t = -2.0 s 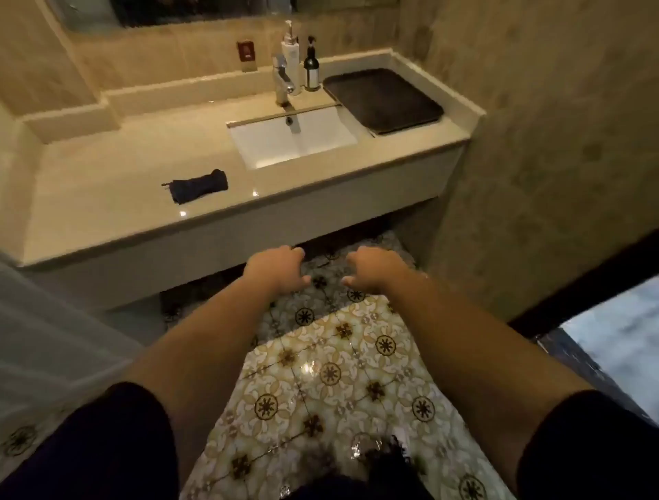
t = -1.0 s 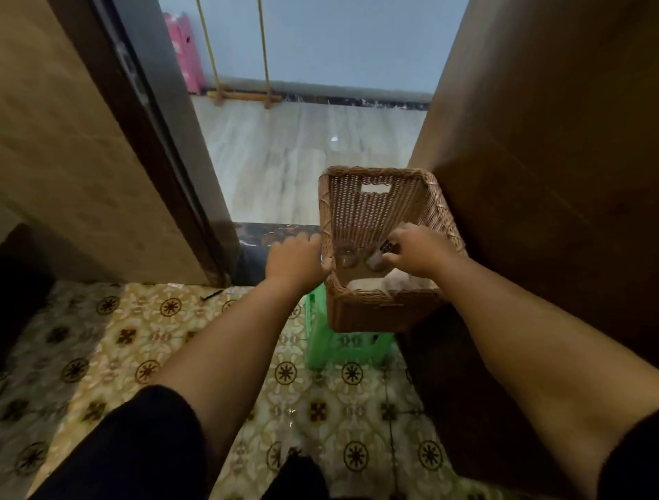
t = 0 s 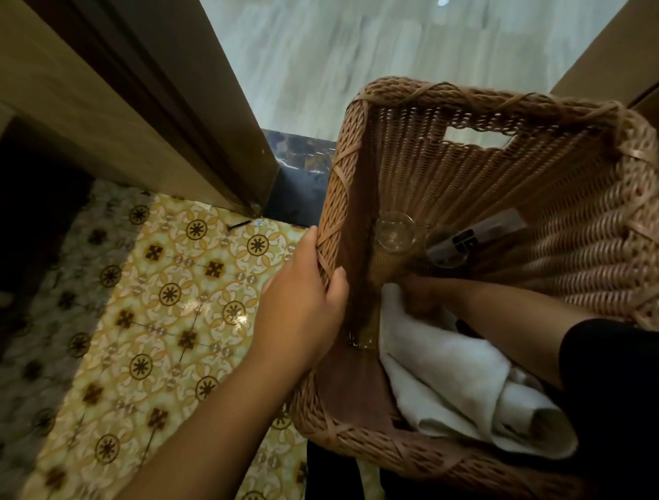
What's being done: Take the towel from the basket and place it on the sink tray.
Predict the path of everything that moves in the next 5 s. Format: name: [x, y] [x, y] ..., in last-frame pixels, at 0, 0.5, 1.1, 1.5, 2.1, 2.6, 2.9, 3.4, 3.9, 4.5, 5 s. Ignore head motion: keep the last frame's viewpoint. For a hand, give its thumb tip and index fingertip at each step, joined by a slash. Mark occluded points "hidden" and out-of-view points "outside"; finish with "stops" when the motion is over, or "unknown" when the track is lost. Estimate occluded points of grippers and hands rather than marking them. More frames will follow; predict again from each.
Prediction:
white rolled towel: [465, 379] [463, 376] [556, 296] hidden hidden outside outside outside outside outside outside
left hand: [339, 263]/[311, 219] [342, 258]/[316, 214] [338, 255]/[320, 228] [336, 228]/[316, 210] outside outside outside outside outside outside outside
right hand: [403, 310]/[399, 296] [402, 308]/[396, 288] outside unknown

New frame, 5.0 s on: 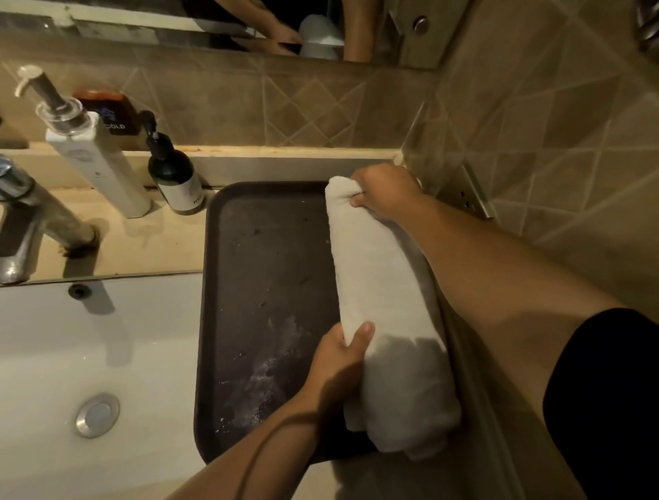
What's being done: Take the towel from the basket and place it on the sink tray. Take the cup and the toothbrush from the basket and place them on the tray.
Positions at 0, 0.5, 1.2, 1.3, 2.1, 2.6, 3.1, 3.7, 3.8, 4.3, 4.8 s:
white rolled towel: [391, 314] [391, 316] [390, 312] [390, 314] [382, 300] stops
left hand: [368, 321]/[374, 320] [366, 322]/[367, 319] [363, 338]/[345, 309] [364, 336]/[348, 308] [288, 354]/[281, 331] outside/[234, 458] outside unknown
right hand: [350, 198]/[356, 183] [349, 198]/[353, 179] [354, 194]/[364, 172] [352, 194]/[362, 171] [347, 347]/[361, 300] outside/[336, 484] outside unknown

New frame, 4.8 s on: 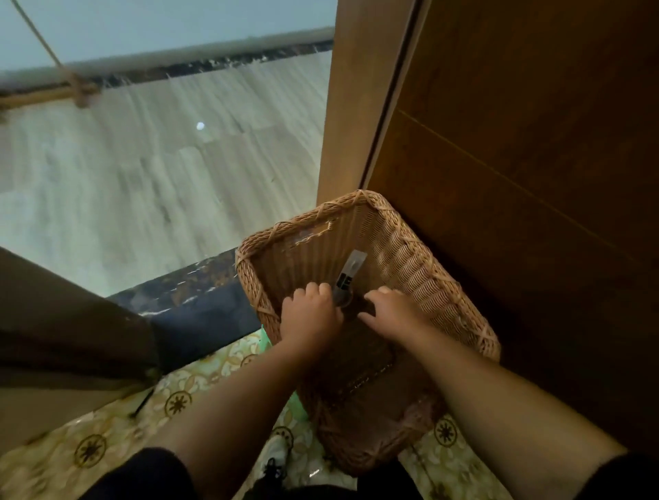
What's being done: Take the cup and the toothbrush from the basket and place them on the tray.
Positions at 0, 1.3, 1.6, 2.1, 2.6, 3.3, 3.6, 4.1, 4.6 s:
clear plastic cup: hidden [301, 304] [301, 303] [310, 293] [290, 314] outside outside hidden hidden
clear plastic cup: [341, 297] [335, 292] [337, 291] [358, 280] [349, 281] outside outside hidden hidden
toothbrush in white wrapper: [347, 276] [344, 280] [346, 279] [359, 258] [335, 250] [0, 494] outside outside hidden
left hand: [339, 302]/[328, 293] [320, 305]/[276, 310] [318, 304]/[279, 308] [334, 301]/[277, 297] [321, 315]/[243, 318] outside outside unknown
right hand: [358, 312]/[364, 296] [327, 314]/[342, 283] [328, 312]/[343, 283] [353, 307]/[362, 263] [348, 314]/[335, 249] outside outside outside unknown

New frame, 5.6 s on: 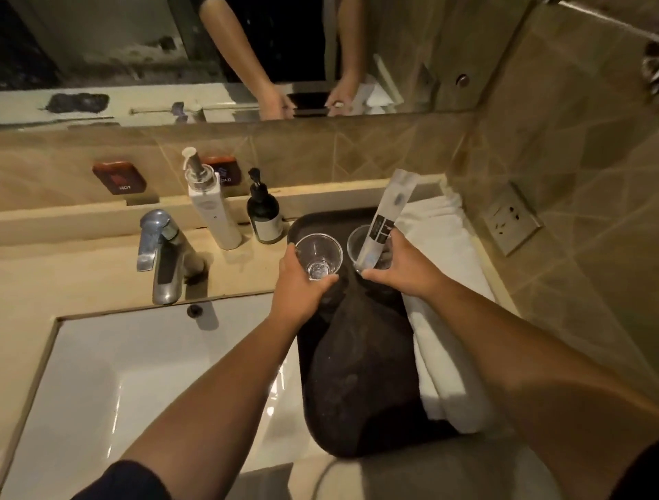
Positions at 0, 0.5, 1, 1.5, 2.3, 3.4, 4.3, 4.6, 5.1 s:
toothbrush in white wrapper: [384, 222] [381, 215] [379, 216] [375, 209] [362, 332] [363, 355] [357, 360] stops
left hand: [340, 274]/[301, 242] [338, 263]/[298, 234] [336, 267]/[296, 235] [336, 267]/[299, 234] [348, 335]/[355, 339] [351, 350]/[342, 339] [303, 353]/[293, 327] [275, 386]/[268, 350] [229, 444]/[232, 409]
right hand: [357, 273]/[372, 231] [361, 265]/[372, 224] [370, 247]/[380, 221] [379, 202]/[384, 210] [357, 308]/[359, 316] [360, 327]/[369, 324] [334, 354]/[329, 322] [311, 395]/[326, 346] [282, 445]/[307, 392]

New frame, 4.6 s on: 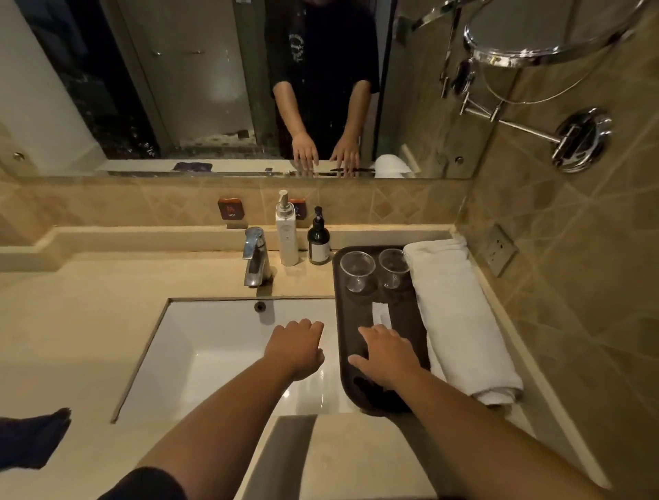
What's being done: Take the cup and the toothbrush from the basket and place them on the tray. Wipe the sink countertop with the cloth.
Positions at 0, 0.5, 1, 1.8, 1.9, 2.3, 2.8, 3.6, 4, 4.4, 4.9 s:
dark blue folded cloth: [31, 440] [31, 440] [31, 440] [31, 440] [31, 440] [31, 440] [58, 451] [106, 269] [116, 266] [86, 357] outside
left hand: [323, 347]/[319, 323] [291, 373]/[294, 353] [297, 383]/[299, 362] [90, 418]/[87, 398] [28, 437]/[26, 417] outside outside outside outside outside outside
right hand: [348, 353]/[360, 326] [327, 380]/[345, 352] [327, 393]/[343, 369] [156, 399]/[171, 367] [104, 412]/[123, 377] outside outside [58, 273]/[55, 274] [82, 277]/[83, 264] [39, 371]/[34, 357] outside

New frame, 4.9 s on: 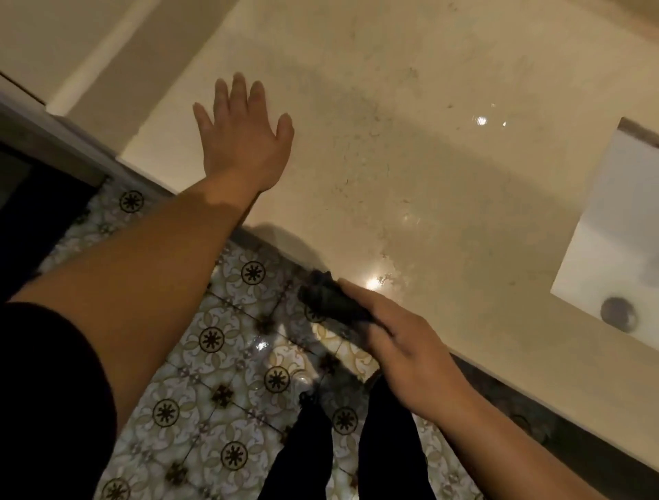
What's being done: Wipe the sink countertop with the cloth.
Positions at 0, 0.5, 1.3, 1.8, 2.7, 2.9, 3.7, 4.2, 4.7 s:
dark blue folded cloth: [335, 302] [540, 158] [495, 137] [382, 341] [657, 30] [576, 46] [415, 331] [444, 243] outside
left hand: [282, 116]/[252, 86] [283, 114]/[251, 85] [278, 122]/[250, 102] [281, 116]/[249, 83] [275, 125]/[249, 107] [271, 125]/[246, 107] [281, 117]/[247, 85] [281, 117]/[250, 86] [281, 119]/[252, 98]
right hand: [361, 324]/[338, 286] [595, 112]/[550, 103] [509, 147]/[503, 115] [407, 370]/[385, 325] outside/[658, 12] [587, 52]/[595, 22] [417, 366]/[413, 318] [478, 211]/[434, 209] [434, 2]/outside

